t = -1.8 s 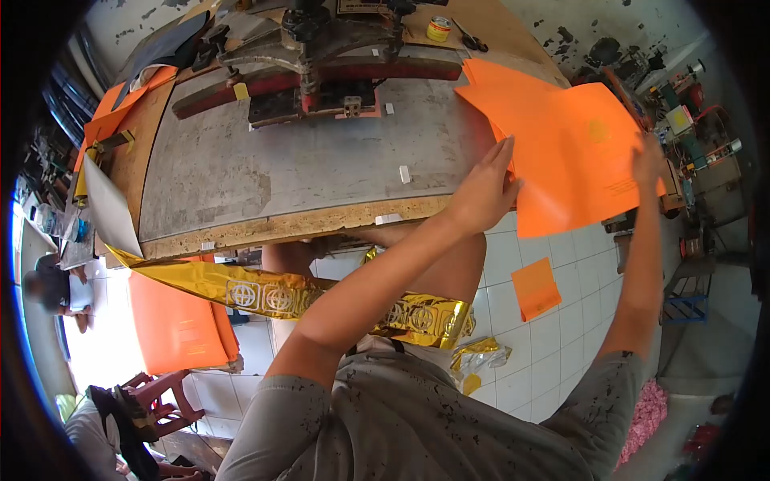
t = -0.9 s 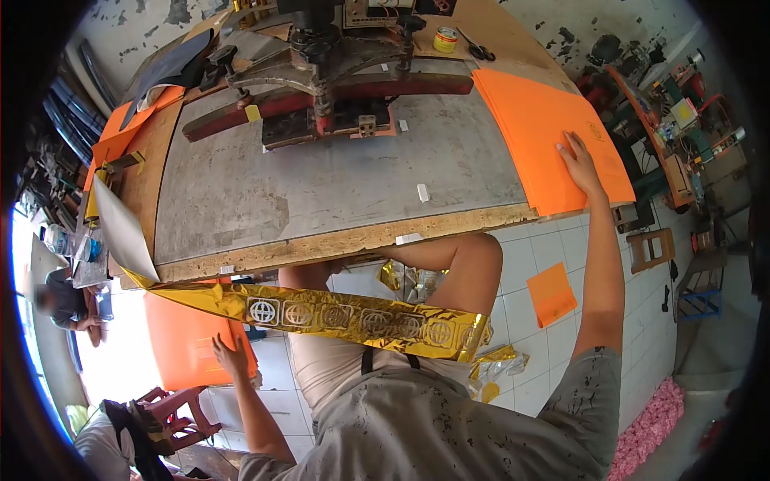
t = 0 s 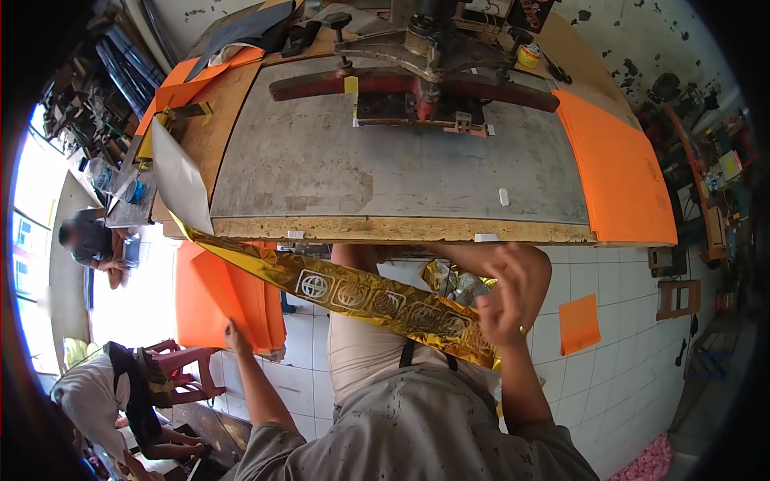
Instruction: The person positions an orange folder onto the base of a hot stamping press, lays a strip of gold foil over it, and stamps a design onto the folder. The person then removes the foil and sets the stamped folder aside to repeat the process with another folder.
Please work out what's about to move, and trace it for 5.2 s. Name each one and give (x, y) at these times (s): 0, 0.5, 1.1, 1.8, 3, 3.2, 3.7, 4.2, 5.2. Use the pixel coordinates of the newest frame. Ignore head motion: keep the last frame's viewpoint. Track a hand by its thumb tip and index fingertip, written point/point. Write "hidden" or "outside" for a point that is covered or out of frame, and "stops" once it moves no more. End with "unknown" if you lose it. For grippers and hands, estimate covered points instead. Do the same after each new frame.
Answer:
orange folder: (226, 298) (230, 330) (315, 293) (361, 208) (361, 153) (353, 154) (359, 154) (407, 147) (415, 145)
left hand: (227, 317)/(234, 319) (283, 352)/(278, 346) (225, 333)/(214, 327) (216, 184)/(195, 160) (322, 247)/(308, 213) (321, 247)/(307, 213) (319, 247)/(307, 212) (322, 246)/(311, 211) (300, 249)/(300, 223)
right hand: (480, 293)/(487, 265) (272, 353)/(265, 323) (443, 293)/(422, 263) (502, 159)/(510, 140) (370, 198)/(369, 161) (381, 194)/(383, 159) (455, 229)/(457, 199) (503, 251)/(502, 225) (497, 252)/(497, 227)

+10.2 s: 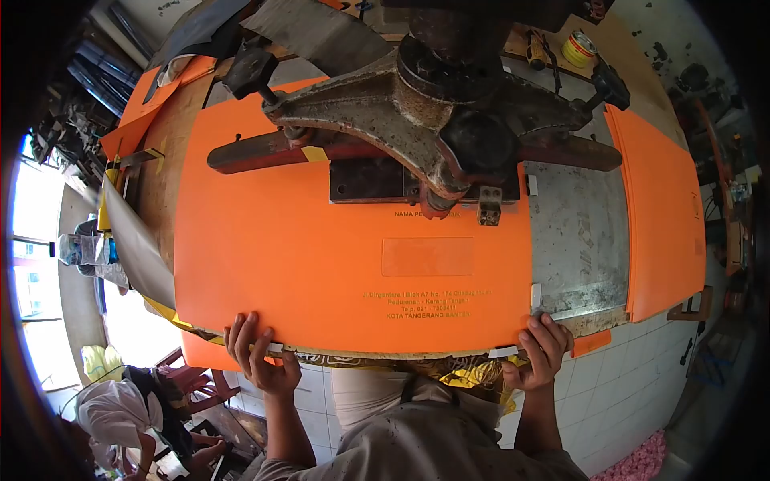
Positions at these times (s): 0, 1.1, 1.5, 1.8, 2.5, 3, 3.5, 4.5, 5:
orange folder: (351, 231) (334, 245) stops
gold foil strip: (345, 361) (308, 362) (270, 428) (289, 445) (339, 330) (371, 227) (314, 187) (298, 229) (298, 229)
left hand: (287, 348)/(267, 330) (230, 346)/(230, 330) (181, 396)/(181, 384) (192, 414)/(179, 384) (172, 252)/(164, 219) (203, 217)/(199, 184) (206, 194)/(208, 174) (184, 230)/(175, 192) (362, 392)/(367, 375)
right hand: (506, 366)/(519, 332) (418, 370)/(426, 344) (407, 442)/(414, 428) (495, 458)/(513, 446) (622, 332)/(620, 335) (641, 204)/(646, 213) (628, 155)/(635, 166) (675, 159)/(677, 157) (571, 288)/(581, 267)

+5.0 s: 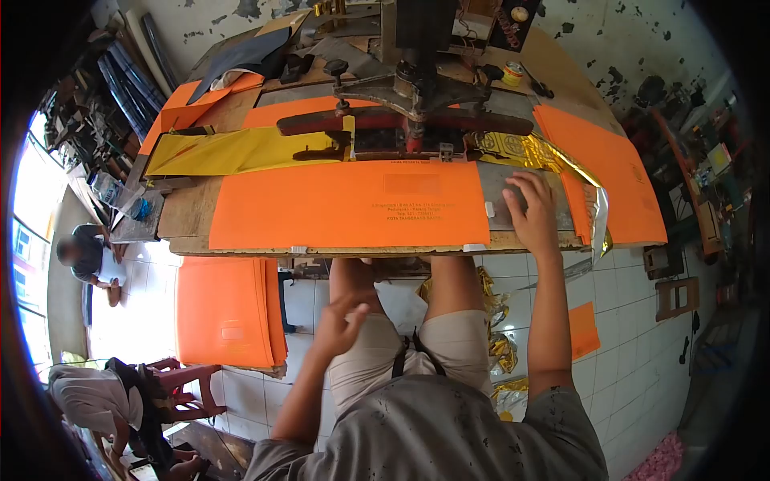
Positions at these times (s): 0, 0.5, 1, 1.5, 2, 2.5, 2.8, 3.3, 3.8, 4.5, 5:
gold foil strip: (337, 146) (337, 146) (337, 146) (364, 160) (359, 186) (336, 236) (331, 244) (331, 243) (336, 253) (357, 271) (340, 306)
left hand: (366, 306)/(369, 297) (408, 311)/(418, 311) (413, 313)/(422, 311) (410, 311)/(420, 310) (429, 315)/(436, 295) (449, 325)/(456, 283) (446, 326)/(458, 301) (449, 333)/(460, 306) (447, 351)/(454, 302) (421, 356)/(426, 315) (333, 350)/(337, 310)
right hand: (509, 192)/(514, 182) (510, 200)/(515, 193) (494, 191)/(494, 173) (496, 199)/(494, 179) (502, 260)/(502, 235) (480, 349)/(481, 325) (478, 350)/(481, 331) (506, 299)/(498, 278) (508, 299)/(505, 300) (531, 341)/(540, 338) (526, 368)/(536, 361)

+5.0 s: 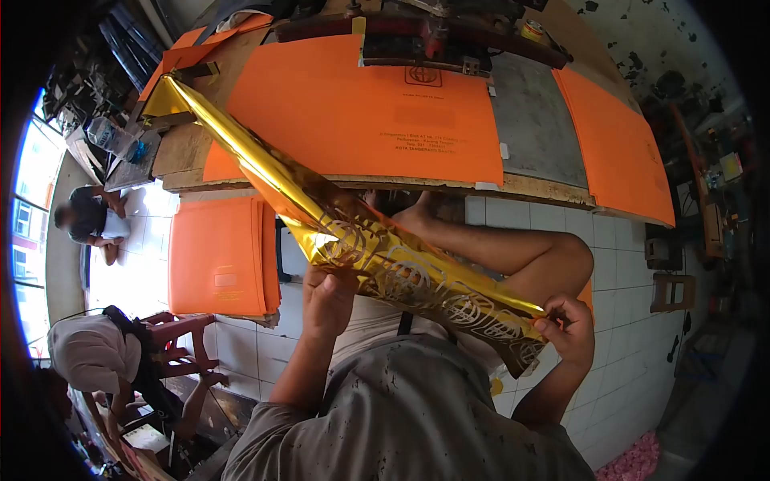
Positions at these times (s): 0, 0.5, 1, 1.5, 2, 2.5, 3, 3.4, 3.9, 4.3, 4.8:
gold foil strip: (337, 234) (336, 239) (330, 236) (317, 255) (325, 246) (356, 200) (391, 124) (389, 109) (383, 91) (377, 89) (376, 89)
left hand: (326, 283)/(334, 240) (308, 271)/(298, 238) (279, 264)/(271, 223) (240, 250)/(234, 218) (252, 238)/(239, 209) (282, 226)/(275, 193) (246, 100)/(242, 80) (259, 97)/(256, 79) (262, 85)/(258, 73) (263, 80)/(259, 69) (263, 79)/(260, 71)
right hand: (536, 322)/(546, 317) (539, 324)/(546, 319) (529, 317)/(536, 314) (526, 315)/(534, 311) (537, 311)/(544, 308) (564, 288)/(569, 290) (609, 188)/(612, 195) (597, 147)/(604, 152) (580, 102)/(588, 108) (575, 91)/(583, 99) (572, 91)/(580, 98)

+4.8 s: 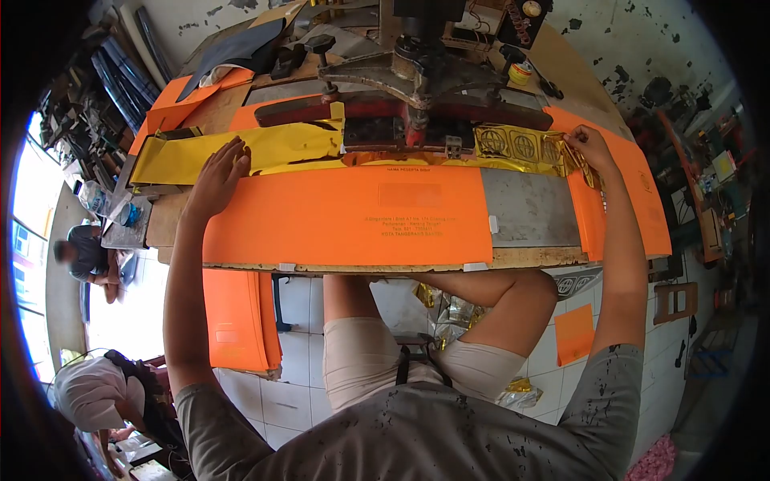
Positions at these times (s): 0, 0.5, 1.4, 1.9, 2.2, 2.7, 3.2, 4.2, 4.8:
gold foil strip: (361, 156) (357, 156) (342, 149) (338, 150) stops
left hand: (244, 158)/(241, 144) (214, 187)/(210, 162) (428, 328)/(426, 322) (428, 321)/(425, 316) (426, 320)/(423, 314) (426, 319)/(423, 314) (427, 319)/(423, 314) (428, 324)/(418, 331) (429, 321)/(419, 333)

